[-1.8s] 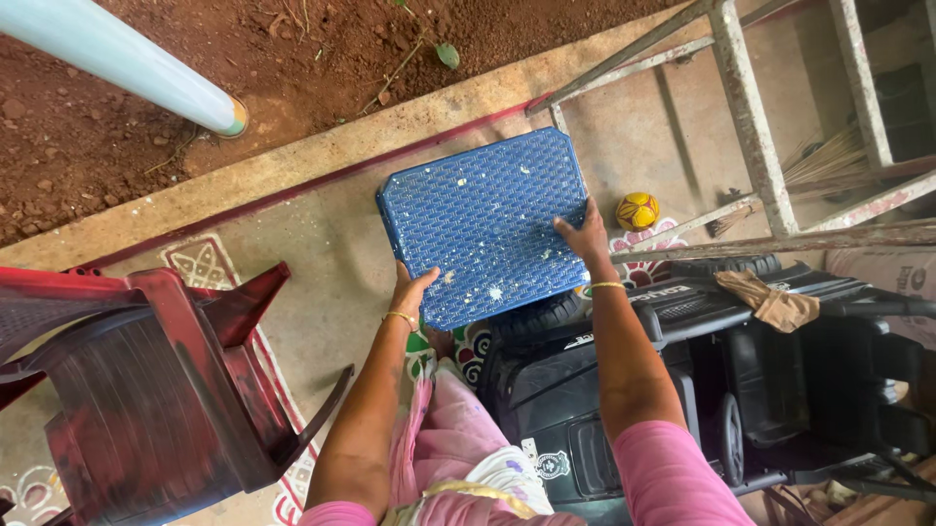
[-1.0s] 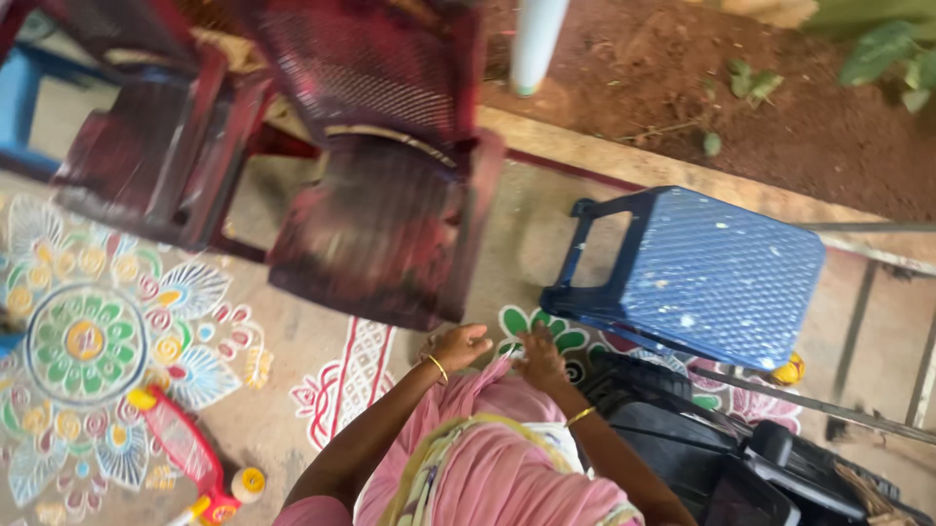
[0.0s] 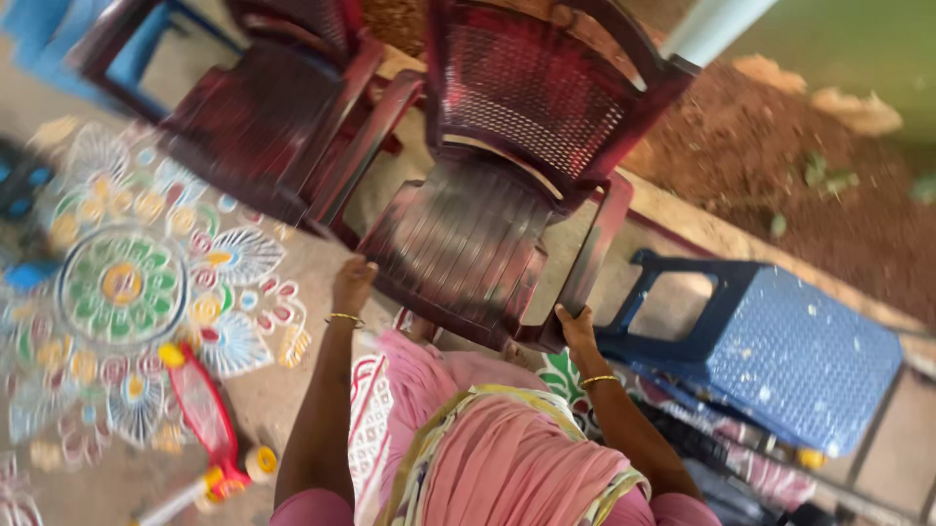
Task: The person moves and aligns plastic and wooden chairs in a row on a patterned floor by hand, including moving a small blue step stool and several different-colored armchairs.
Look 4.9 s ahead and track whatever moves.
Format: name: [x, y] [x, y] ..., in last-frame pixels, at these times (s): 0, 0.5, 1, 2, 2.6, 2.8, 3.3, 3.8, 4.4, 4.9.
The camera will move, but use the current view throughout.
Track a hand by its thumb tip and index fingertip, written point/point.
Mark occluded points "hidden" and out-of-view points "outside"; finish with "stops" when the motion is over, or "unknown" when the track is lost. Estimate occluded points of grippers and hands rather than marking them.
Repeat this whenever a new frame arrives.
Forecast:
maroon plastic armchair: [490, 183] [497, 181] [530, 190] [588, 213] [580, 219] stops
maroon plastic armchair: [271, 80] [271, 80] [271, 80] [271, 80] [271, 80] [271, 80] [271, 80] [271, 80] [288, 51] [295, 63]
left hand: [379, 261]/[364, 255] [345, 183]/[330, 188] [348, 172]/[360, 189] [458, 253]/[423, 222] [390, 311]/[375, 300] [334, 310]/[325, 301] [185, 315]/[187, 316] [166, 187]/[164, 186] [121, 87]/[112, 87] [125, 57]/[106, 55]
right hand: [555, 301]/[570, 297] [567, 304]/[587, 321] [619, 320]/[616, 330] [664, 344]/[678, 354] [580, 360]/[598, 344] [508, 337]/[515, 326] [366, 285]/[377, 264] [315, 181]/[336, 166] [321, 156]/[329, 164] [340, 158]/[348, 178]

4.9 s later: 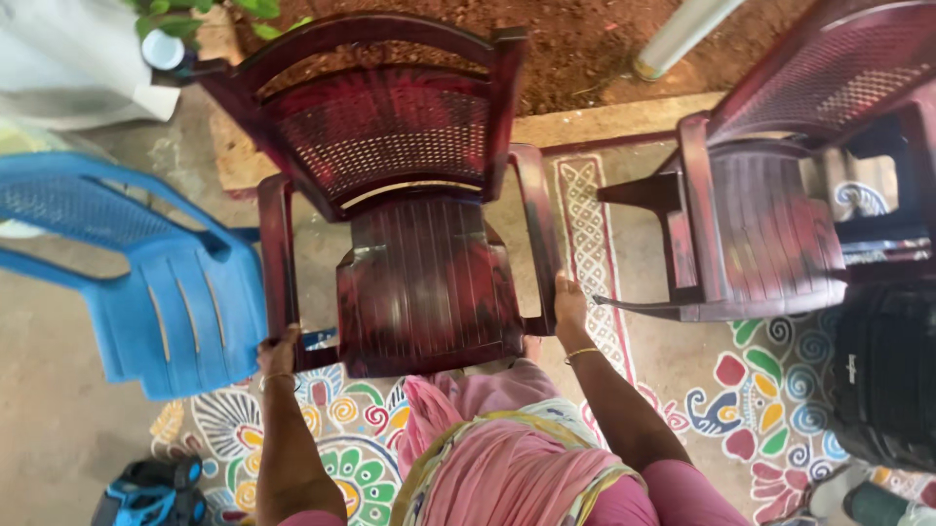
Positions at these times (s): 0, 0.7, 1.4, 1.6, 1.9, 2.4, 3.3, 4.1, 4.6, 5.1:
maroon plastic armchair: [412, 212] [475, 188] [510, 183] [513, 186] [502, 208] stops
light blue plastic chair: [154, 285] [154, 285] [154, 285] [154, 285] [154, 285] [154, 285] [154, 285] [154, 285] [154, 285] [160, 260]
left hand: [304, 320]/[275, 331] [318, 289]/[329, 288] [380, 279]/[385, 276] [415, 291]/[383, 293] [429, 315]/[405, 292] [366, 351]/[341, 338] [318, 424]/[296, 416] [174, 472]/[173, 468] [143, 441]/[140, 444] [155, 374]/[140, 374]
right hand: [560, 270]/[560, 279] [638, 249]/[625, 258] [665, 243]/[659, 256] [644, 253]/[665, 253] [620, 296]/[659, 258] [475, 354]/[473, 325] [462, 384]/[458, 356] [355, 398]/[352, 373] [302, 353]/[301, 331] [273, 338]/[282, 317]

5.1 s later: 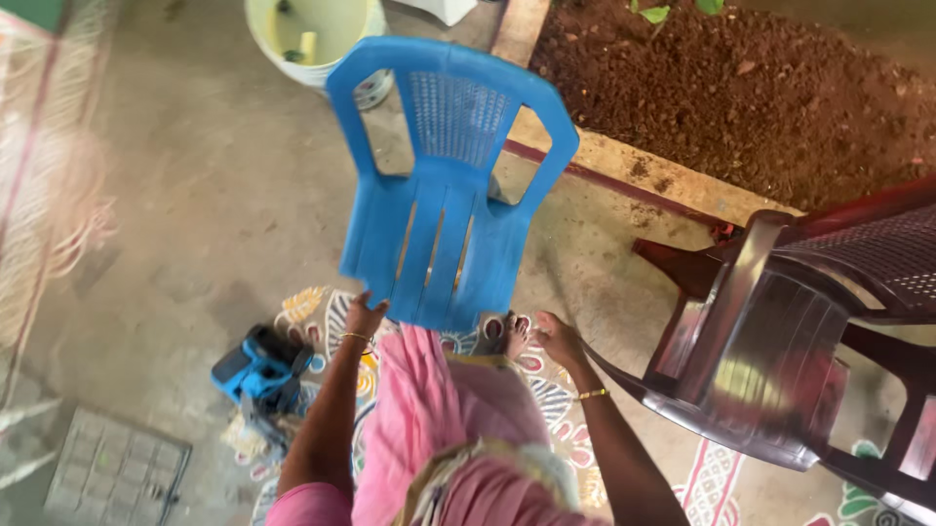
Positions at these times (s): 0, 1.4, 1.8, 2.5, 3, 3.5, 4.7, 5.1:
light blue plastic chair: [446, 190] [544, 210] [564, 219] [580, 208] [583, 205] [583, 204] [564, 219] [570, 216]
left hand: [393, 296]/[369, 284] [440, 238]/[444, 241] [462, 247]/[460, 248] [654, 97]/[663, 72] [666, 103]/[657, 81] [668, 101]/[659, 80] [519, 197]/[499, 164] [473, 265]/[451, 242]
right hand: [529, 327]/[537, 308] [594, 288]/[598, 288] [613, 296]/[614, 298] [583, 310]/[632, 302] [582, 311]/[627, 308] [580, 308]/[620, 309] [582, 307]/[618, 305] [585, 311]/[624, 310]

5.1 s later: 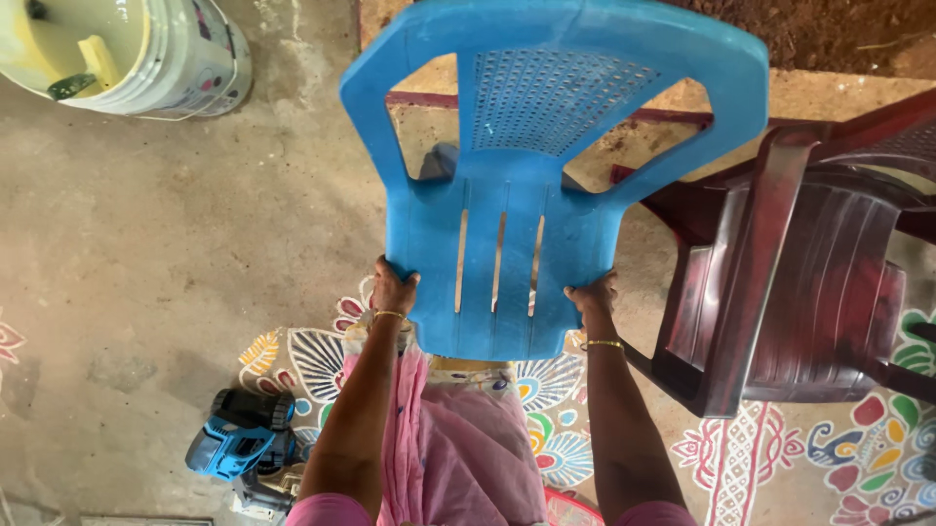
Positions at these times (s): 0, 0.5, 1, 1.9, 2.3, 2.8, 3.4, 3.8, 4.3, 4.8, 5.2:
maroon plastic armchair: [826, 248] [826, 248] [826, 248] [826, 248] [826, 248] [826, 248] [826, 248] [826, 248] [826, 248] [844, 209] [839, 216]
light blue plastic chair: [512, 187] [508, 184] [490, 180] [405, 187] [385, 219] stops
left hand: [416, 276]/[382, 256] [416, 276]/[382, 254] [400, 275]/[371, 261] [340, 294]/[292, 271] [331, 402]/[319, 371] [344, 427]/[329, 411] [512, 403]/[495, 381] [628, 346]/[607, 326] [718, 338]/[664, 284] [707, 330]/[652, 307] [692, 313]/[647, 313]
right hand: [565, 289]/[611, 274] [564, 290]/[605, 270] [562, 287]/[591, 269] [487, 304]/[524, 263] [518, 462]/[558, 418] [603, 515]/[635, 478] outside/[770, 508] [785, 505]/[833, 482] outside outside outside

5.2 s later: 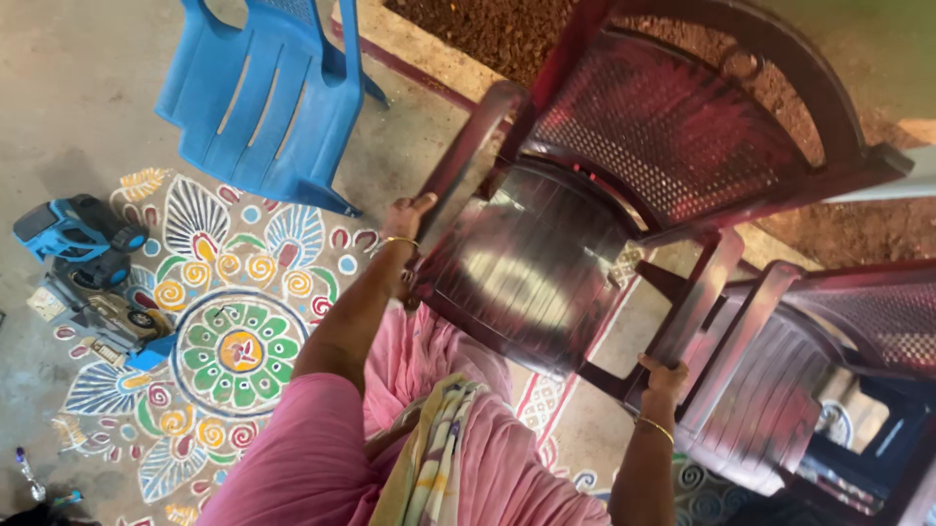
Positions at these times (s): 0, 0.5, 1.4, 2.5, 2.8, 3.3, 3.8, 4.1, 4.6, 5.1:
maroon plastic armchair: [797, 358] [797, 358] [797, 358] [797, 358] [797, 358] [797, 358] [816, 344] [812, 336] [779, 325] [732, 294]
maroon plastic armchair: [570, 197] [506, 171] [506, 163] [504, 177] stops
left hand: [434, 198]/[416, 202] [360, 163]/[354, 173] [361, 193]/[326, 156] [562, 367]/[556, 345] [591, 345]/[582, 330] [651, 364]/[638, 349] [693, 362]/[672, 346] [689, 352]/[666, 340] [655, 326]/[644, 314] [602, 296]/[585, 289]
right hand: [637, 351]/[661, 347] [579, 318]/[612, 313] [556, 310]/[615, 307] outside [591, 524]/[613, 511] [692, 512]/[712, 504] [884, 502]/outside [882, 487]/[915, 490] [858, 481]/[881, 481] [806, 446]/[828, 444]

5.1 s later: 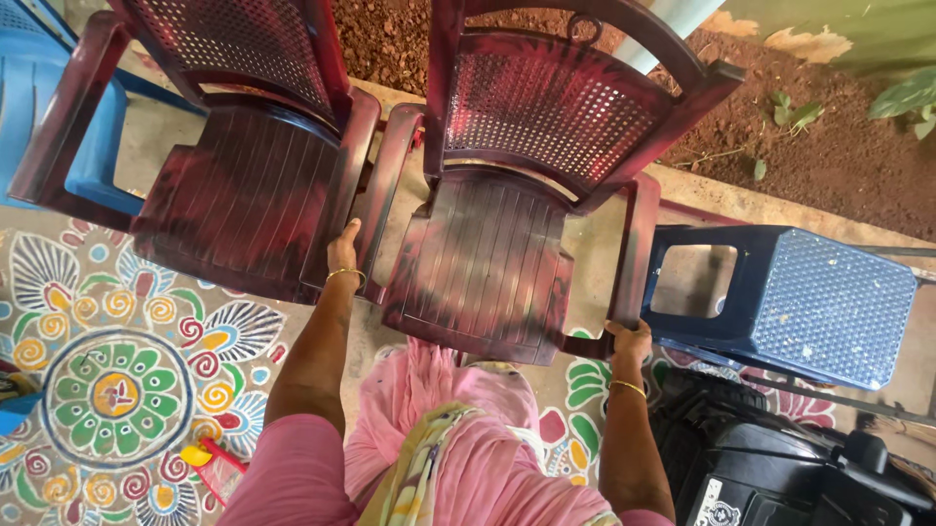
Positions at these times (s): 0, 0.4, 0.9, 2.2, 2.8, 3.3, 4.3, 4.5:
blue plastic step stool: [812, 304] [812, 304] [812, 304] [812, 304] [812, 304] [812, 304] [767, 312] [767, 315]
maroon plastic armchair: [505, 193] [505, 195] [507, 192] [525, 221] stops
left hand: [355, 218]/[356, 221] [369, 227]/[358, 236] [385, 273]/[346, 239] [530, 365]/[512, 334] [603, 361]/[589, 336] [651, 324]/[643, 310] [701, 316]/[683, 314] [722, 309]/[702, 298]
right hand: [604, 317]/[630, 311] [603, 319]/[637, 315] [589, 342]/[650, 327] [619, 484]/[651, 457] [653, 495]/[679, 477] [721, 455]/[741, 441] [778, 381]/[793, 353] [776, 383]/[788, 359]

